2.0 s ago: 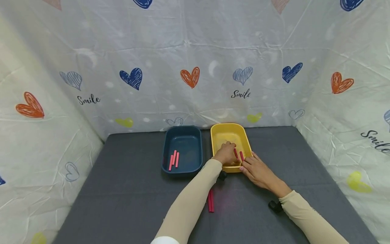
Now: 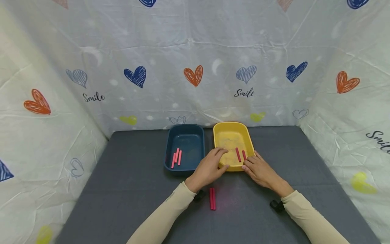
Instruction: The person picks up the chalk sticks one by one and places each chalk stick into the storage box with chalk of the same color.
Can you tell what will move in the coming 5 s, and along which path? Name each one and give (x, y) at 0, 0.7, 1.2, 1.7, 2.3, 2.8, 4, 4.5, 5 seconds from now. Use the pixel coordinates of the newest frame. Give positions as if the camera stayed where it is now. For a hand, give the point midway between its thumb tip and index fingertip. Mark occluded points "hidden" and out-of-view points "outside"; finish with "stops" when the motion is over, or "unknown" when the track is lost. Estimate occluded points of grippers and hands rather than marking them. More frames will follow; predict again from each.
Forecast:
dark pink chalk stick: (211, 199) (211, 199) (211, 199) (211, 199) (211, 199) (211, 199) (210, 190) (211, 177) (216, 164)
left hand: (216, 158) (210, 173) (205, 180) (202, 186) (200, 194) (199, 196) (198, 188) (199, 176) (205, 163)

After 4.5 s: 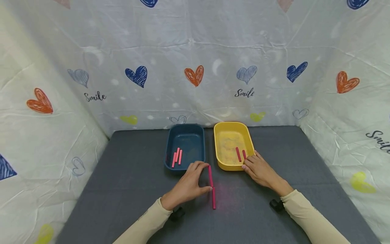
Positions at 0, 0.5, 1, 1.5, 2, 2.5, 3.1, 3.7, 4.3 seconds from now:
dark pink chalk stick: (211, 176) (216, 163) (222, 153) (228, 148) (233, 145) (235, 145) (236, 147) (237, 152) (236, 155)
left hand: (199, 175) (205, 162) (211, 153) (216, 147) (221, 145) (223, 145) (224, 148) (224, 152) (223, 153)

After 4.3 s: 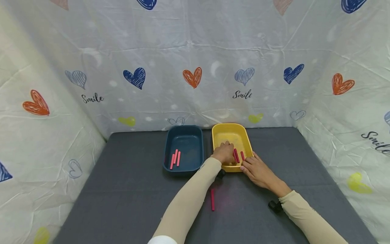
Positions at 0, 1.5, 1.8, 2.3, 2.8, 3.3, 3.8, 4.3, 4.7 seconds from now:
left hand: (222, 155) (222, 148) (222, 151) (217, 162) (211, 174) (205, 182) (203, 189) (202, 194) (202, 196)

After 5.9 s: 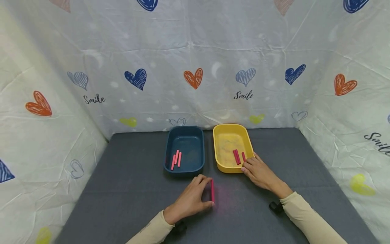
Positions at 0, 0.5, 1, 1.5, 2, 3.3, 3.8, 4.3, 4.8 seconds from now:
dark pink chalk stick: (213, 191) (213, 182) (216, 169) (225, 160) (227, 151) (233, 147) (233, 148) (233, 153) (233, 156)
left hand: (202, 189) (202, 180) (205, 168) (213, 159) (215, 150) (221, 146) (221, 148) (221, 152) (221, 155)

